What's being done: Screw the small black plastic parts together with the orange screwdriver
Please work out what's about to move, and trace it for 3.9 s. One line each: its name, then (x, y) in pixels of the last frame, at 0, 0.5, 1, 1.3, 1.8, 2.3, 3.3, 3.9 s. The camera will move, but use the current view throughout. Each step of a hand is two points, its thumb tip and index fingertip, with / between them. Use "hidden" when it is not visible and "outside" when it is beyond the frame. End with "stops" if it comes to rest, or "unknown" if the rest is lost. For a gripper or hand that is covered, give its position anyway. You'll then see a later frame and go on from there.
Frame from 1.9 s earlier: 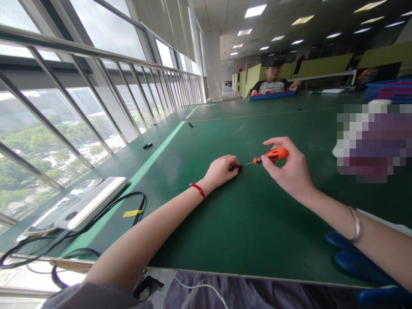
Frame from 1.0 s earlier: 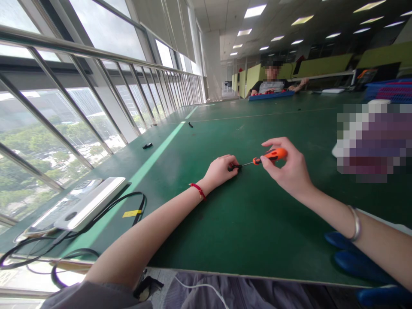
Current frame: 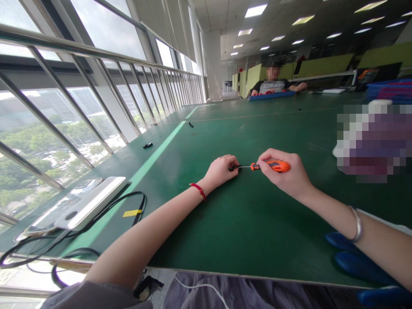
orange and black screwdriver: (266, 167) (266, 167) (266, 167) (266, 167) (266, 167) (265, 166) (262, 158) (265, 167)
right hand: (260, 163)/(261, 169) (259, 164)/(261, 169) (260, 164)/(261, 170) (259, 164)/(262, 170) (255, 165)/(257, 164) (257, 163)/(259, 159) (260, 163)/(260, 149) (256, 165)/(257, 156)

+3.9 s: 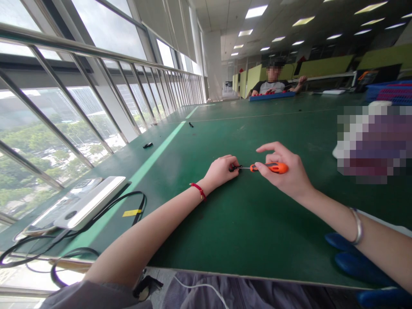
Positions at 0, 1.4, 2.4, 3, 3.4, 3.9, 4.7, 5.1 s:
orange and black screwdriver: (265, 167) (265, 165) (265, 168) (261, 160) (262, 160) (265, 168) (271, 157) (252, 157)
right hand: (256, 166)/(258, 157) (258, 165)/(261, 147) (256, 166)/(258, 165) (260, 165)/(261, 146) (259, 164)/(260, 150) (257, 166)/(260, 147) (268, 153)/(262, 158) (248, 164)/(245, 162)

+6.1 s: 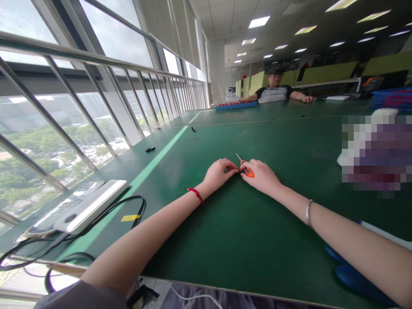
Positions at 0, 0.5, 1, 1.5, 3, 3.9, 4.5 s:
small black plastic part: (237, 170) (237, 169) (236, 170) (238, 173) (167, 159) (162, 161) (162, 161)
left hand: (237, 170)/(237, 171) (238, 171)/(237, 171) (237, 172)/(237, 172) (234, 176)/(235, 174) (167, 161)/(166, 160) (162, 162)/(160, 160) (161, 161)/(159, 160)

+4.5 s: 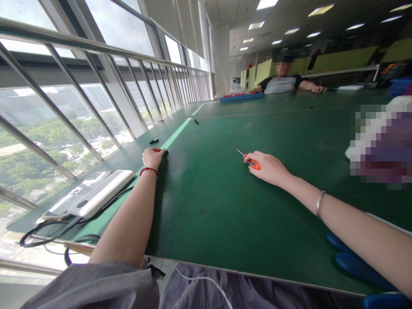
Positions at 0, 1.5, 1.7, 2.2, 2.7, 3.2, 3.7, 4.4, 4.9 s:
orange and black screwdriver: (250, 160) (261, 116) (257, 125) (253, 138) (252, 137) (251, 137) (252, 139) stops
small black plastic part: (165, 152) (206, 150) (241, 166) stops
left hand: (164, 153)/(163, 151) (206, 151)/(206, 151) (238, 165)/(239, 164) (243, 168)/(244, 167) stops
right hand: (251, 168)/(245, 165) (254, 104)/(262, 110) (249, 114)/(258, 120) (243, 130)/(251, 135) (244, 130)/(251, 135) (247, 135)/(248, 130) (246, 133)/(250, 133) (245, 129)/(251, 132) (244, 125)/(254, 134)

